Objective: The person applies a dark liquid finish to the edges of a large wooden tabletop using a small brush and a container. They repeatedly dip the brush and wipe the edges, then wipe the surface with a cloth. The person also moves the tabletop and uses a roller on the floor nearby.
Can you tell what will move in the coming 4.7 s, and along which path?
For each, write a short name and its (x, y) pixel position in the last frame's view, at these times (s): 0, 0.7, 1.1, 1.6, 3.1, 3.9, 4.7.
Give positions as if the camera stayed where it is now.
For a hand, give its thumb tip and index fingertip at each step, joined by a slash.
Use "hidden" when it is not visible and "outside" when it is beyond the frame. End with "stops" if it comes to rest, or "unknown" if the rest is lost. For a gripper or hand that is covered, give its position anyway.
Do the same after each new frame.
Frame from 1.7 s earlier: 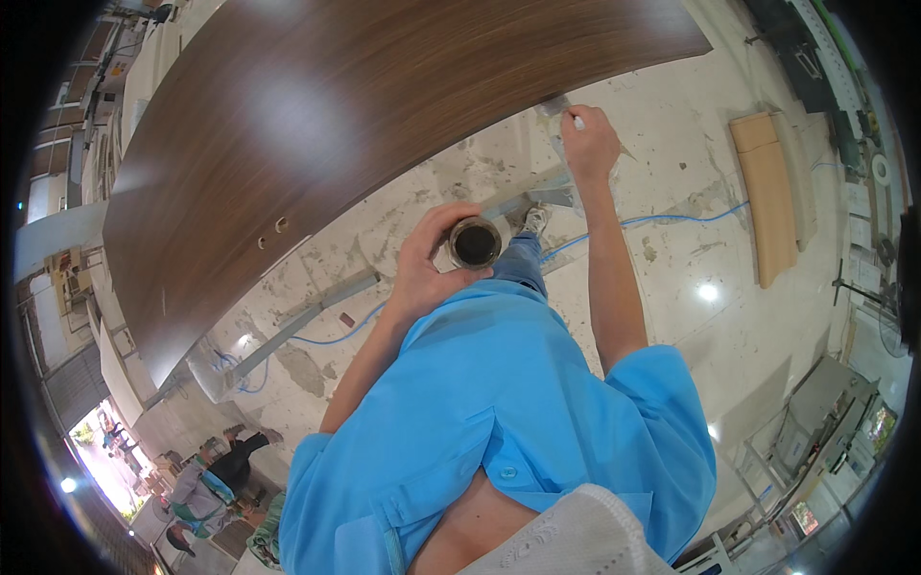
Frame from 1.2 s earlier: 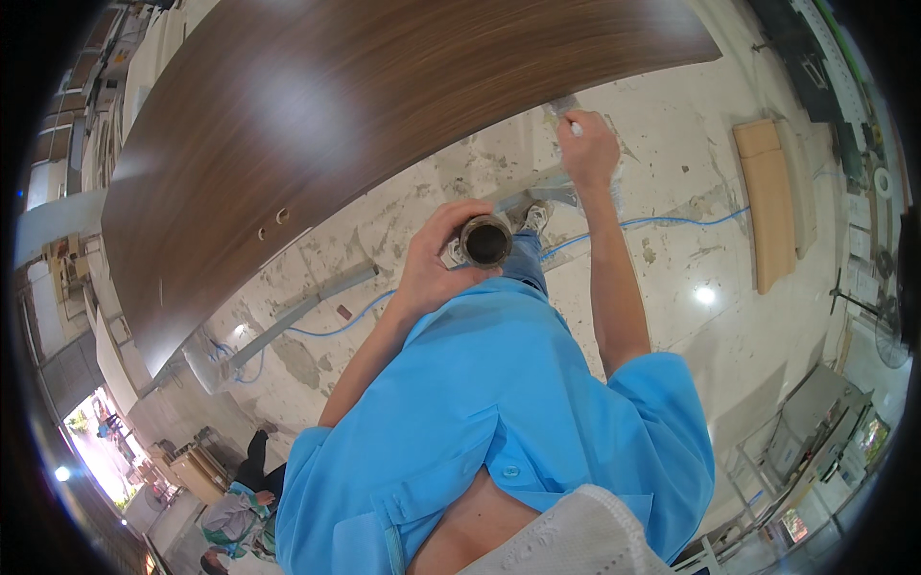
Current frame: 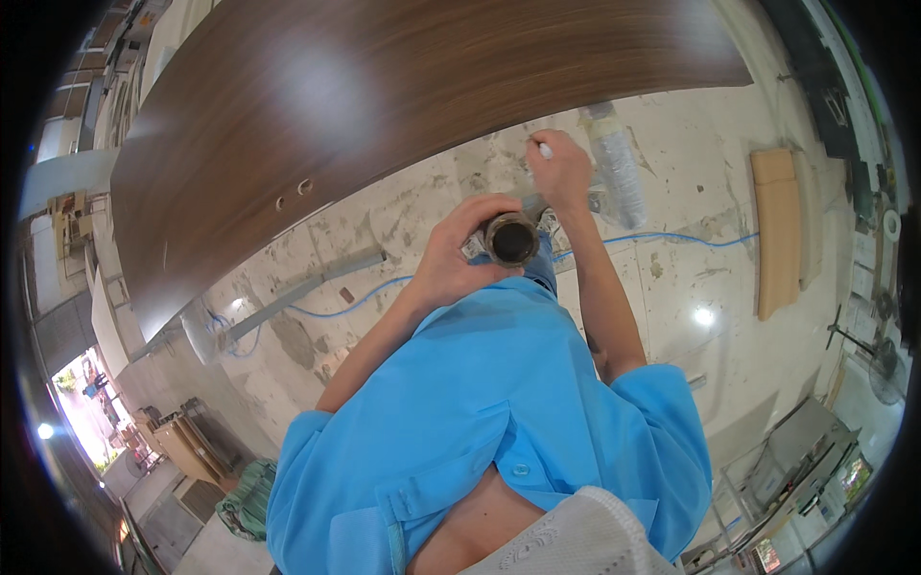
small jar of dark finish: (509, 240) (477, 258) (468, 265) (463, 268) (614, 218) (619, 215) (632, 211)
small thin brush: (530, 138) (524, 132) (500, 138) (496, 169) (616, 111) (620, 108) hidden
white cloth rag: (544, 151) (536, 148) (516, 157) (505, 219) (632, 128) (636, 126) (635, 88)
left hand: (514, 274)/(518, 207) (482, 289)/(481, 225) (476, 296)/(470, 233) (474, 297)/(468, 237) (613, 253)/(622, 186) (617, 250)/(626, 185) (636, 249)/(641, 181)
right hand: (541, 140)/(543, 134) (518, 143)/(519, 139) (490, 154)/(490, 148) (495, 184)/(497, 177) (620, 117)/(622, 117) (620, 116)/(622, 115) (618, 75)/(627, 71)

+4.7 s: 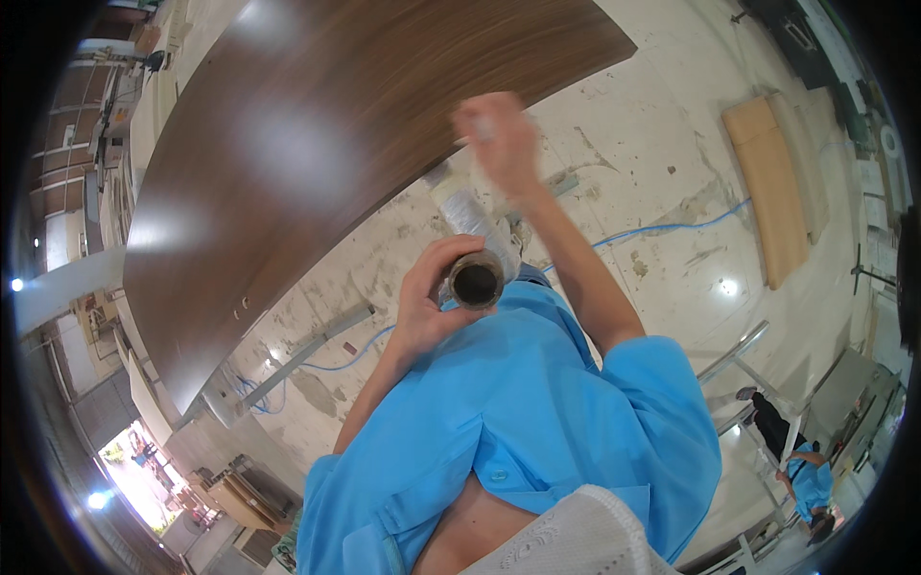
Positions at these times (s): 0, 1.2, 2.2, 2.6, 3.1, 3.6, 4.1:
small jar of dark finish: (475, 282) (429, 310) (323, 382) (487, 263) (697, 160) (674, 49) outside
small thin brush: hidden hidden hidden hidden (752, 136) (709, 53) outside
white cloth rag: (482, 129) (533, 76) (394, 124) (679, 101) (730, 184) (730, 75) outside
left hand: (491, 317)/(478, 247) (454, 339)/(413, 284) (348, 389)/(302, 368) (519, 289)/(479, 237) (703, 197)/(698, 136) (684, 74)/(667, 27) (653, 3)/outside
right hand: (459, 123)/(467, 115) (456, 92)/(455, 80) (378, 149)/(371, 137) (688, 70)/(690, 67) (753, 150)/(750, 146) (730, 61)/(727, 51) outside

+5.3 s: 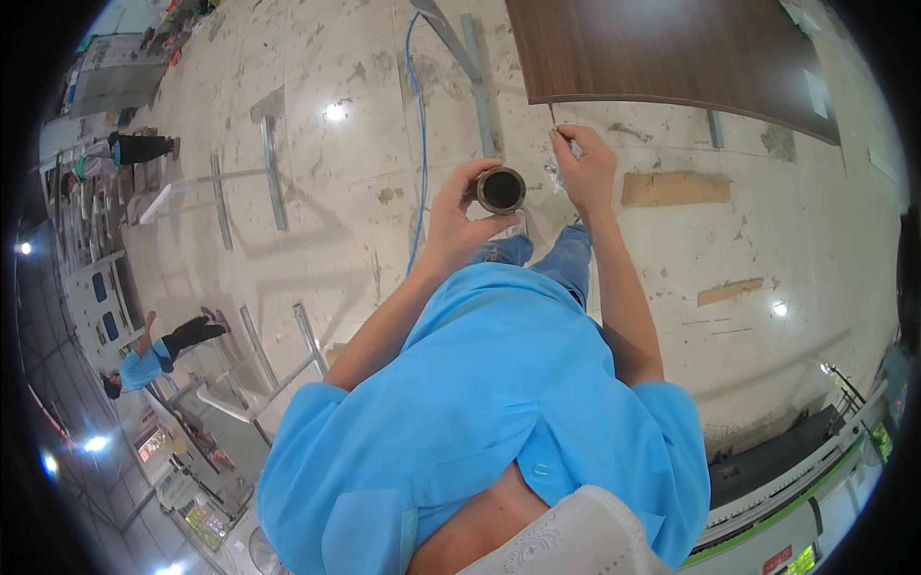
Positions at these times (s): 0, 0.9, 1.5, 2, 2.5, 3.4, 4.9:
small jar of dark finish: (501, 190) (510, 216) (517, 213) (523, 211) (535, 213) (555, 213) (569, 216)
small thin brush: (553, 119) (589, 120) (571, 116) (540, 114) (576, 113) (624, 109) (663, 112)
white cloth rag: (557, 175) (583, 176) (585, 140) (547, 148) (569, 164) (599, 159) (634, 156)
left hand: (516, 222)/(501, 164) (520, 249)/(510, 185) (527, 247)/(519, 182) (535, 244)/(526, 182) (545, 248)/(539, 183) (562, 250)/(561, 181) (573, 254)/(580, 182)
right hand: (555, 135)/(559, 130) (579, 129)/(583, 125) (565, 126)/(567, 122) (556, 123)/(559, 122) (582, 121)/(585, 120) (604, 120)/(607, 120) (646, 118)/(649, 117)

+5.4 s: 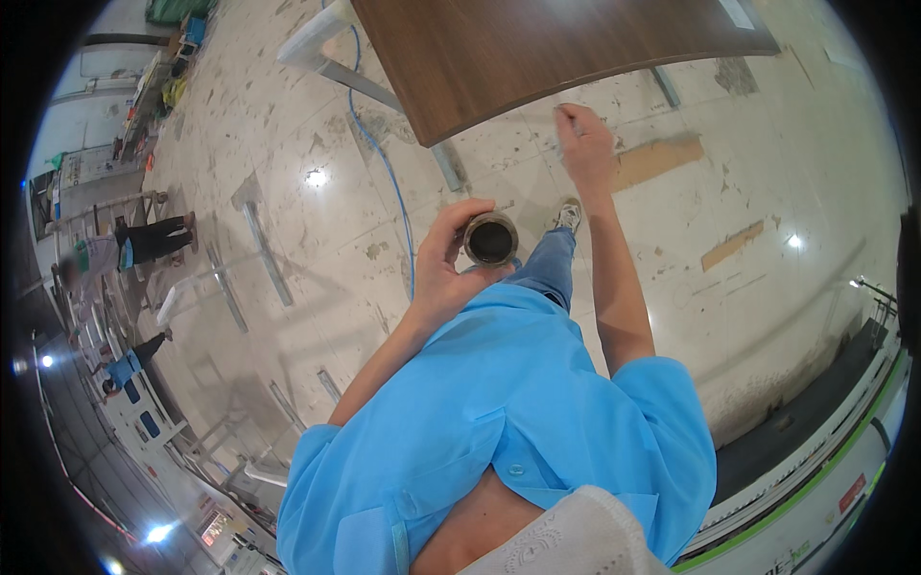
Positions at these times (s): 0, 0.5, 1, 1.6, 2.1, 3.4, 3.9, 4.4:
small jar of dark finish: (489, 240) (509, 238) (527, 232) (581, 211) hidden (448, 287) (446, 294) (462, 273)
small thin brush: (558, 103) (563, 102) (610, 88) (568, 102) (622, 85) (471, 136) (474, 143) (489, 130)
white cloth rag: (566, 145) (563, 146) (597, 135) (577, 151) (611, 137) (498, 164) (508, 153) (514, 144)
left hand: (510, 273)/(492, 207) (525, 275)/(510, 204) (543, 271)/(532, 194) (600, 247)/(582, 175) unknown
right hand: (565, 113)/(566, 108) (571, 110)/(574, 107) (593, 103)/(596, 101) (574, 108)/(578, 108) (604, 101)/(607, 102) (483, 144)/(484, 139) (488, 152)/(488, 147) (490, 142)/(491, 136)

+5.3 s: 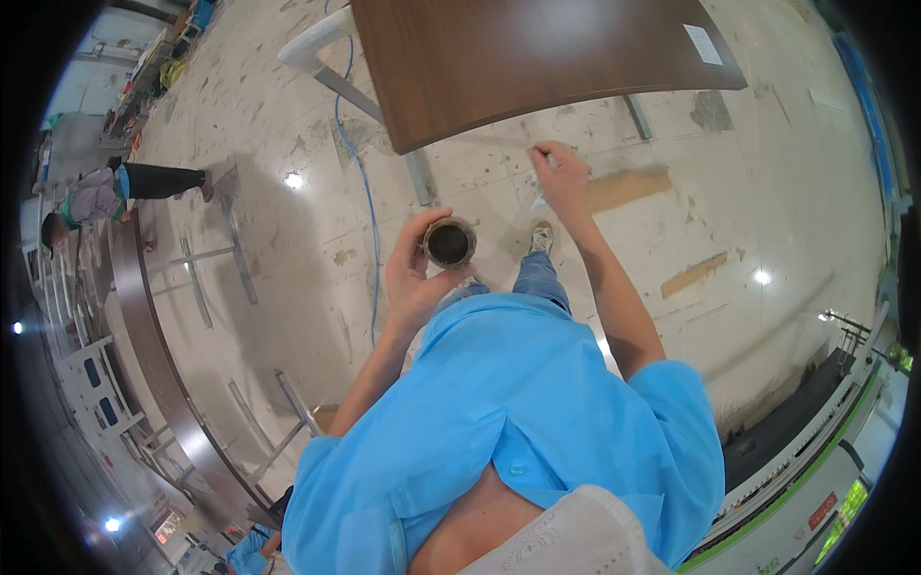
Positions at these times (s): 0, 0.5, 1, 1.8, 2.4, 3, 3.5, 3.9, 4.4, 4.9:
small jar of dark finish: (449, 243) (567, 205) (570, 191) (574, 194) (607, 169) (608, 175) (582, 176) (585, 189) stops
small thin brush: (531, 142) (565, 117) (595, 111) (618, 106) (636, 178) (638, 195) (623, 131) (579, 113) (585, 112) (610, 105)
white cloth rag: (541, 198) (568, 171) (592, 162) (606, 157) (704, 170) (665, 209) (632, 186) (591, 157) (588, 153) (608, 155)
left hand: (471, 273)/(448, 212) (586, 242)/(568, 173) (586, 226)/(570, 161) (589, 226)/(572, 165) (609, 191)/(610, 142) (609, 197)/(611, 149) (598, 202)/(577, 156) (602, 217)/(580, 166) stops
right hand: (530, 154)/(532, 149) (570, 128)/(568, 127) (590, 121)/(590, 118) (615, 116)/(615, 117) (653, 193)/(651, 184) (648, 202)/(652, 200) (623, 153)/(617, 151) (584, 123)/(583, 120) (586, 121)/(584, 121) (605, 113)/(604, 113)

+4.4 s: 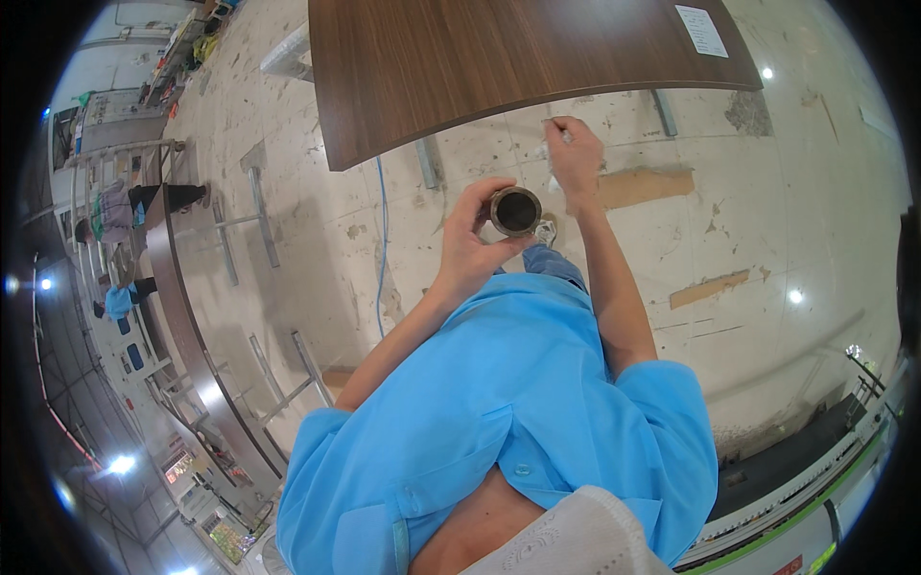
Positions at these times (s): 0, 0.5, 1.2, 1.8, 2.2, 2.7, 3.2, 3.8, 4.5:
small jar of dark finish: (514, 211) (511, 216) (516, 211) (494, 232) (545, 219) (629, 213) (636, 218) (630, 183) (634, 164)
small thin brush: (550, 115) (581, 106) (587, 103) (600, 107) (596, 106) (591, 101) (641, 95) (612, 81) (645, 69)
white cloth rag: (551, 161) (575, 163) (582, 161) (599, 157) (610, 131) (602, 128) (636, 147) (629, 107) (652, 100)
left hand: (528, 243)/(511, 183) (529, 246)/(510, 187) (530, 246)/(517, 183) (506, 267)/(500, 202) (558, 259)/(552, 188) (642, 251)/(632, 179) (646, 252)/(634, 181) (646, 223)/(634, 149) (649, 203)/(637, 129)
right hand: (549, 125)/(551, 124) (572, 116)/(574, 115) (584, 111)/(587, 110) (602, 116)/(604, 114) (603, 115)/(604, 114) (598, 113)/(601, 113) (632, 103)/(634, 104) (622, 92)/(622, 88) (644, 79)/(644, 78)

